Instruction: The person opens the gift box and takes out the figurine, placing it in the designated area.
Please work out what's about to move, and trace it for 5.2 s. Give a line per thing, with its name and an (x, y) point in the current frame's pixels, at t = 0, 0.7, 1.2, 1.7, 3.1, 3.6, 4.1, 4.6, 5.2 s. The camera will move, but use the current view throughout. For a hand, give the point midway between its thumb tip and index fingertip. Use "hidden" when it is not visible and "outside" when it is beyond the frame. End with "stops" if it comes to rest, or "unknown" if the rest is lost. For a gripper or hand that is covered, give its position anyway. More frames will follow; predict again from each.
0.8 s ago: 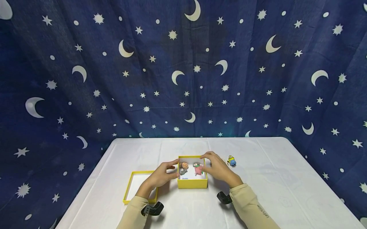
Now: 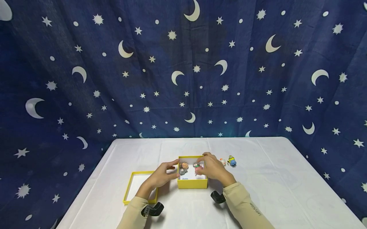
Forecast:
pink and green figurine: (198, 170) (198, 170) (199, 170) (198, 170) (197, 173) (197, 172) (197, 168) (195, 166) (199, 158)
right hand: (198, 169) (199, 172) (199, 173) (198, 173) (198, 175) (198, 173) (199, 170) (197, 166) (200, 158)

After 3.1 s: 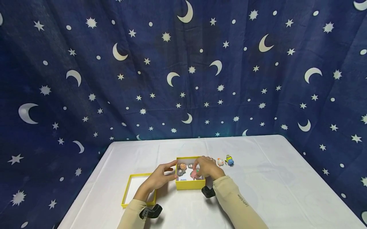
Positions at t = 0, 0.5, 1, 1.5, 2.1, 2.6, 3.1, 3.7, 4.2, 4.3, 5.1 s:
pink and green figurine: (194, 174) (194, 173) (194, 169) (192, 166) (196, 159) (206, 148) (209, 148) (211, 145) (214, 143) (215, 142) (226, 146)
right hand: (196, 175) (196, 174) (196, 170) (194, 167) (197, 159) (208, 150) (210, 148) (213, 144) (218, 141) (218, 140) (228, 143)

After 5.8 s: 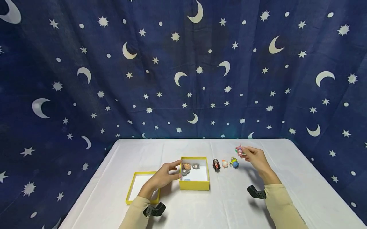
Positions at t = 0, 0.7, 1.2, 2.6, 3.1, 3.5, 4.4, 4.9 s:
pink and green figurine: (240, 151) (244, 152) (247, 153) (246, 157) (245, 160) (245, 162) stops
right hand: (243, 148) (248, 149) (251, 150) (250, 156) (250, 158) (249, 160) stops

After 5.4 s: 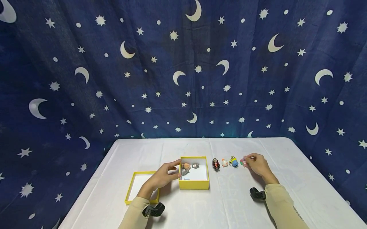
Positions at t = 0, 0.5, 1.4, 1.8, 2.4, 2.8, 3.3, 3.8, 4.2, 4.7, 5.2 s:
right hand: (248, 159) (249, 154) (232, 153) (223, 156) (212, 161) (207, 165) (204, 167) (198, 170) (193, 174) (187, 179) (186, 180)

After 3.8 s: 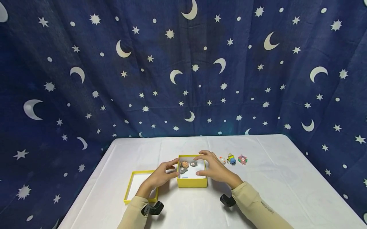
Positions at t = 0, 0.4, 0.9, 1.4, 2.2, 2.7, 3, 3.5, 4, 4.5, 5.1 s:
light blue figurine: (185, 177) (185, 177) (185, 177) (185, 177) (185, 177) (186, 177) (185, 176) (185, 175) (186, 170) (190, 167) (195, 163)
right hand: (196, 168) (191, 173) (186, 177) (184, 179) (191, 179) (188, 179) (187, 180) (187, 177) (188, 171) (192, 168) (198, 164)

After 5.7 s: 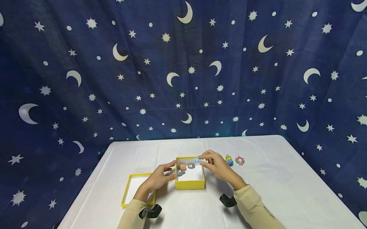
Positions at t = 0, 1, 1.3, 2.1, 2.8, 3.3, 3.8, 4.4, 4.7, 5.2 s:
light blue figurine: (197, 161) (207, 153) (210, 150) (219, 146) (220, 147) (222, 147) (220, 154) (216, 171) (215, 176) (214, 178)
right hand: (200, 162) (210, 155) (213, 152) (221, 144) (223, 146) (223, 148) (221, 155) (217, 172) (216, 177) (216, 179)

